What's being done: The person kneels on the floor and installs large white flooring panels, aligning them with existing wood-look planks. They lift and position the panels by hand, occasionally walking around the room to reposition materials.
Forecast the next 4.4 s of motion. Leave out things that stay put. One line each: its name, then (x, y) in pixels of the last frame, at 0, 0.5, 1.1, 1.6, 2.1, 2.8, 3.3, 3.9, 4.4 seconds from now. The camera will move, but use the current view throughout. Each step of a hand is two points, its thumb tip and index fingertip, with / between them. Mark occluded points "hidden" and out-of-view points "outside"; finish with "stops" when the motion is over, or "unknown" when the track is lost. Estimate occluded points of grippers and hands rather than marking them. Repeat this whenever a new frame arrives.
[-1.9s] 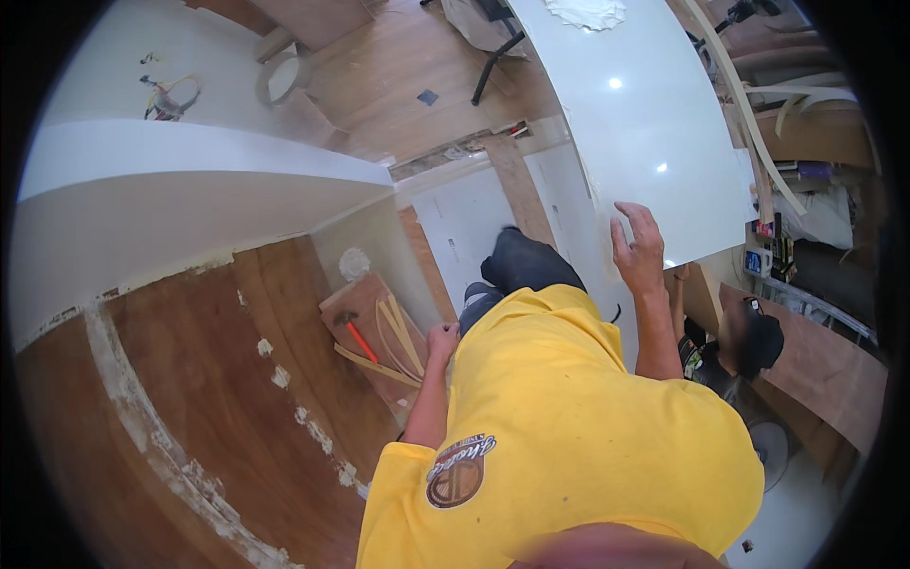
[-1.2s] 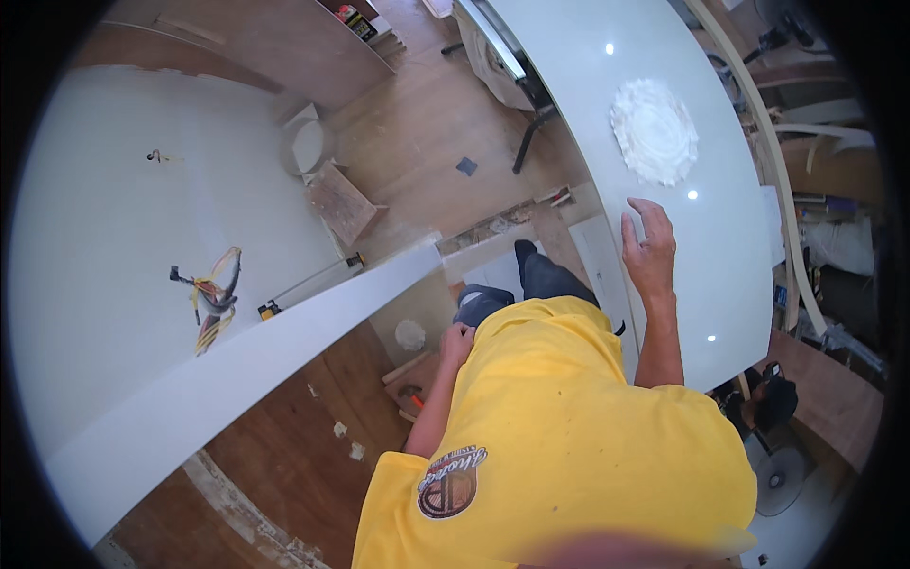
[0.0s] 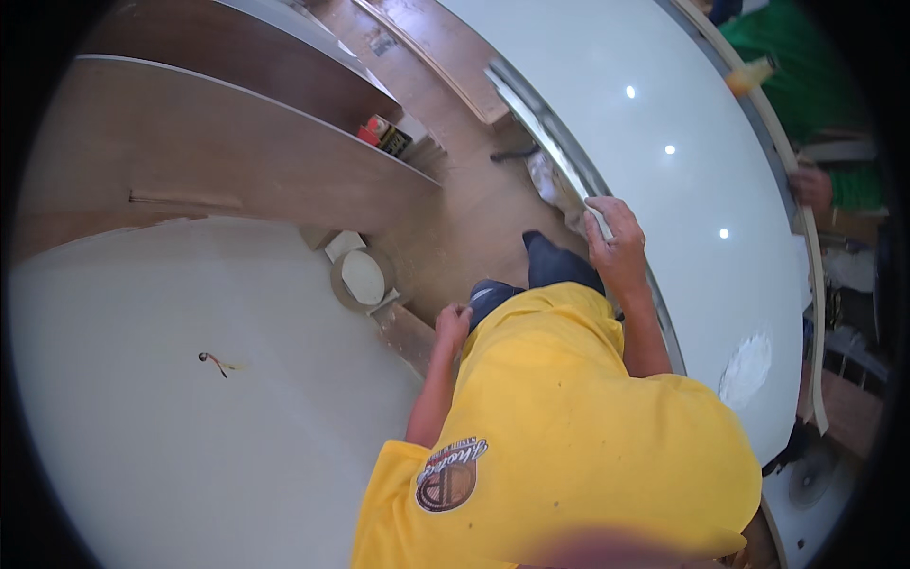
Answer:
light brown plywood door panel: (213, 149) (213, 149) (213, 149) (144, 131) (117, 131) (142, 132) (154, 109) (140, 141) (185, 231)
left hand: (471, 312)/(467, 312) (431, 234)/(431, 236) (120, 222)/(125, 231) (123, 215)/(133, 207) (119, 218)/(130, 213) (118, 213)/(134, 206) (173, 200)/(165, 205) (146, 244)/(161, 234) (159, 316)/(176, 300)
right hand: (591, 217)/(593, 204) (493, 105)/(491, 97) (229, 60)/(235, 38) (187, 79)/(197, 70) (180, 90)/(190, 71) (174, 97)/(190, 70) (195, 89)/(208, 65) (201, 93)/(209, 84) (159, 152)/(189, 117)

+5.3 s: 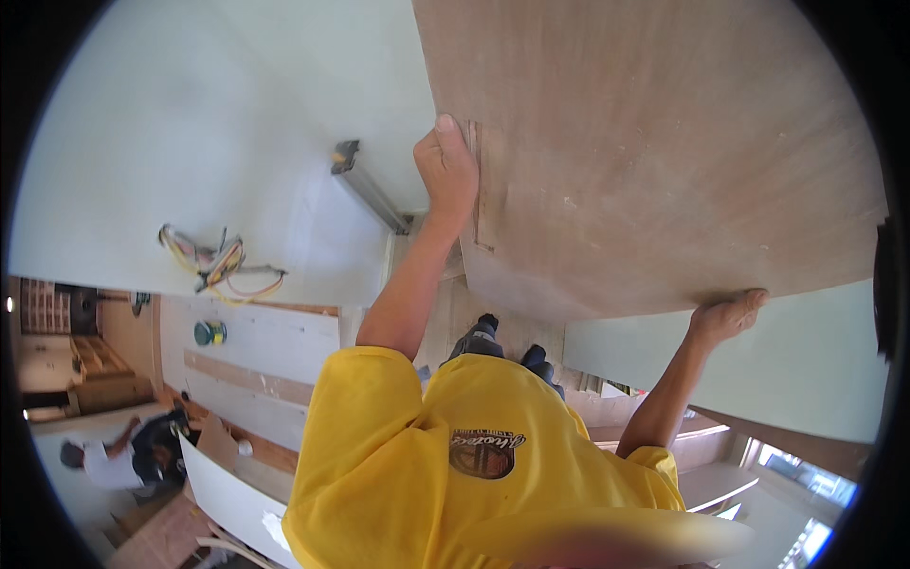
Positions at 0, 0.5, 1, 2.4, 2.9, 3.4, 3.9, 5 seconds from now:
light brown plywood door panel: (640, 156) (555, 83) outside outside outside outside outside hidden
white door panel with hinge holes: (768, 363) (768, 363) (768, 363) (858, 386) (868, 395) hidden (800, 442) (754, 431)
left hand: (443, 115)/(454, 157) (387, 97)/(404, 131) (390, 67)/(411, 79) (793, 216)/(782, 199) (800, 237)/(785, 215) (793, 213)/(771, 228) (766, 245)/(736, 257) (500, 243)/(506, 264)
right hand: (768, 299)/(737, 285) (712, 135)/(685, 134) (670, 81)/(652, 83) (791, 397)/(793, 417) (793, 406)/(789, 418) (781, 429)/(774, 430) (743, 501)/(739, 489) (757, 435)/(740, 416)

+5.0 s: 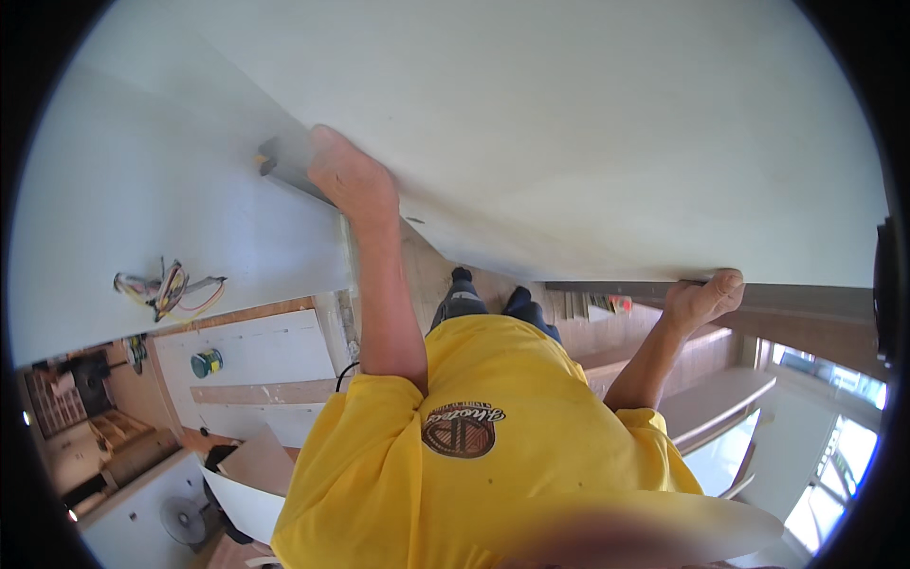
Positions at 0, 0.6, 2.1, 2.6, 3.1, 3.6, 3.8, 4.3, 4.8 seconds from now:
white door panel with hinge holes: (569, 128) (284, 20) outside hidden hidden hidden hidden hidden hidden
grey wood-grain door panel: (803, 303) (803, 303) (803, 303) (803, 303) (861, 222) (866, 217) hidden hidden hidden
left hand: (320, 132)/(351, 155) (225, 182)/(263, 185) (312, 81)/(266, 96) (599, 89)/(593, 75) (754, 86)/(741, 92) (738, 74)/(728, 79) (730, 64)/(723, 71) (711, 46)/(700, 48) (706, 43)/(694, 45)
right hand: (736, 280)/(711, 269) (615, 66)/(608, 88) (495, 29)/(525, 22) (764, 273)/(775, 292) (801, 281)/(785, 283) (794, 288)/(783, 292) (801, 300)/(809, 311) unknown

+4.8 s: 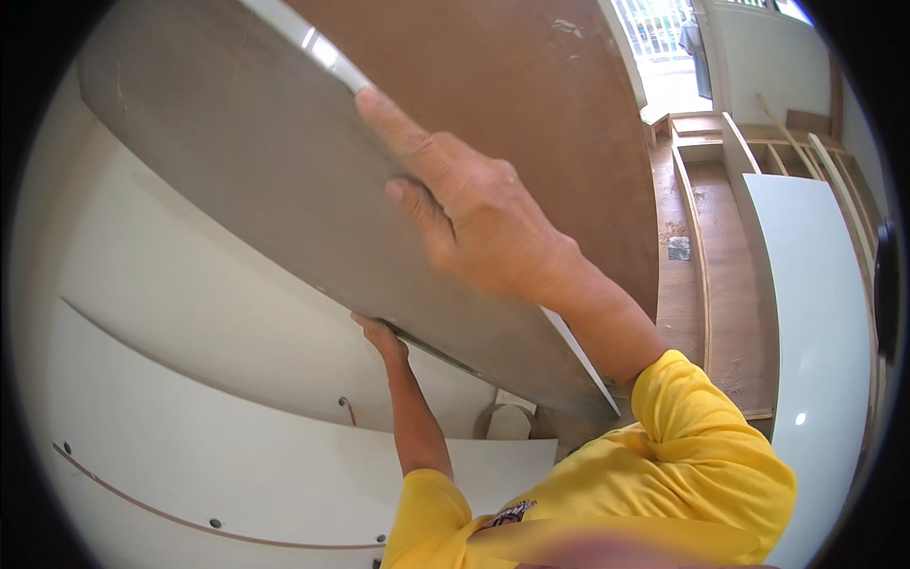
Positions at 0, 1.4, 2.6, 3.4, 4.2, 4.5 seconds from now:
grey wood-grain door panel: (313, 199) (453, 404) (277, 512) (278, 518) (277, 494) (307, 488)
left hand: (353, 314)/(367, 303) (371, 432)/(412, 435) outside outside (326, 562)/(332, 567) (358, 549)/(361, 560)
right hand: (412, 199)/(387, 102) (689, 310)/(683, 257) (327, 478)/(343, 462) (303, 467)/(317, 449) (336, 468)/(325, 435) (362, 450)/(362, 421)

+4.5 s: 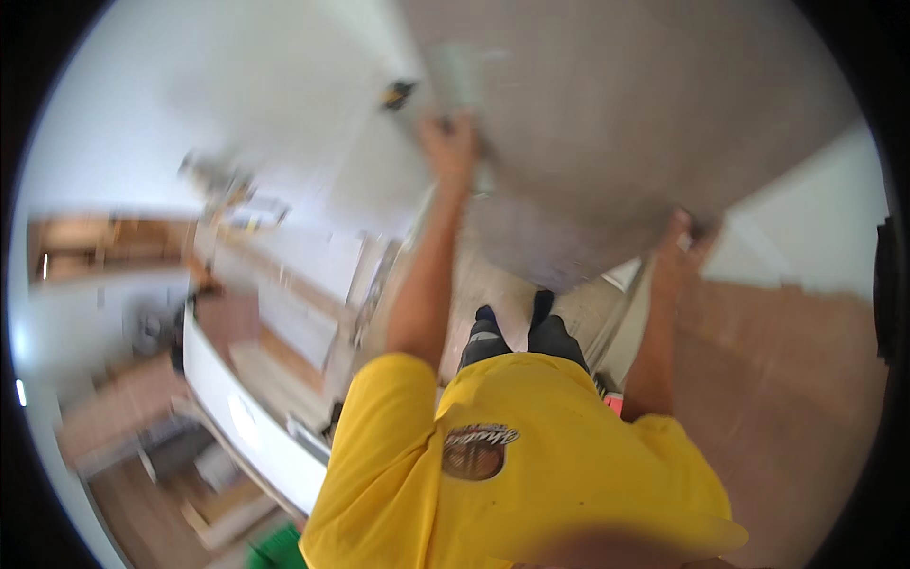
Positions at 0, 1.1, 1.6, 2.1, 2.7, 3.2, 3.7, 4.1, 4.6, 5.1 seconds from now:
grey wood-grain door panel: (626, 107) (420, 229) (420, 229) hidden hidden hidden hidden hidden hidden hidden
left hand: (456, 122)/(432, 118) (349, 348)/(356, 351) (130, 336)/(138, 329) (106, 285)/(111, 282) (190, 239)/(194, 240) (215, 240)/(219, 246) (215, 261)/(220, 264) (220, 267)/(224, 269) (227, 274)/(232, 275) (230, 276)/(235, 278)
right hand: (675, 211)/(712, 210) (439, 270)/(445, 262) (298, 269)/(299, 258) (277, 246)/(284, 238) (283, 185)/(291, 185) (235, 162)/(239, 161) (229, 193)/(235, 189) (221, 198)/(226, 195) (215, 209)/(220, 206) (214, 210)/(219, 207)

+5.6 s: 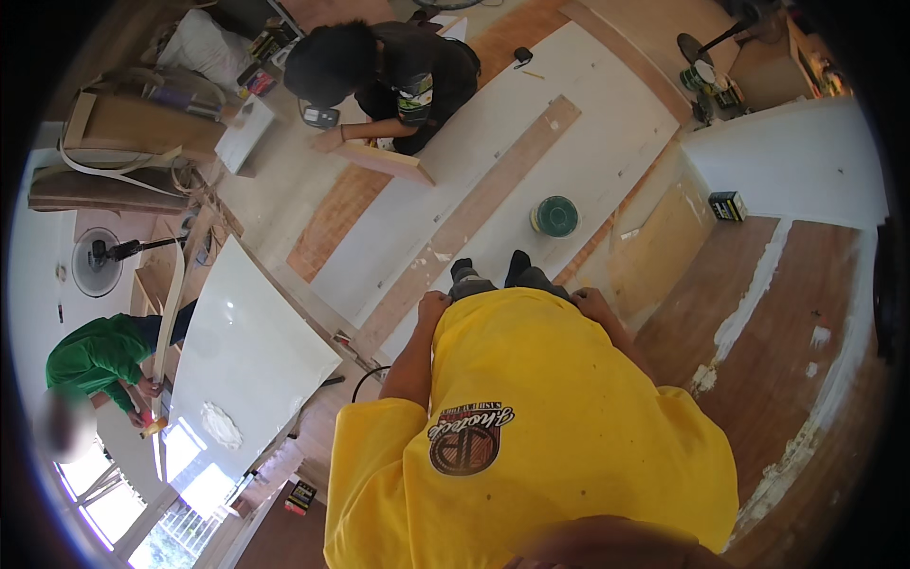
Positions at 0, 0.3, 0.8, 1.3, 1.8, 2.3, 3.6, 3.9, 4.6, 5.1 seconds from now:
left hand: (451, 299)/(447, 300) (455, 304)/(450, 306) (459, 306)/(454, 308) (466, 304)/(462, 306) (541, 294)/(527, 295) (543, 290)/(523, 294) (537, 131)/(521, 135) (552, 109)/(537, 118) (515, 90)/(505, 93) (593, 52)/(585, 54)
right hand: (572, 298)/(573, 299) (575, 300)/(576, 301) (578, 301)/(580, 302) (579, 298)/(582, 299) (580, 294)/(582, 294) (584, 295)/(585, 296) (612, 161)/(611, 169) (620, 119)/(620, 125) (623, 171)/(625, 184) (678, 155)/(673, 163)

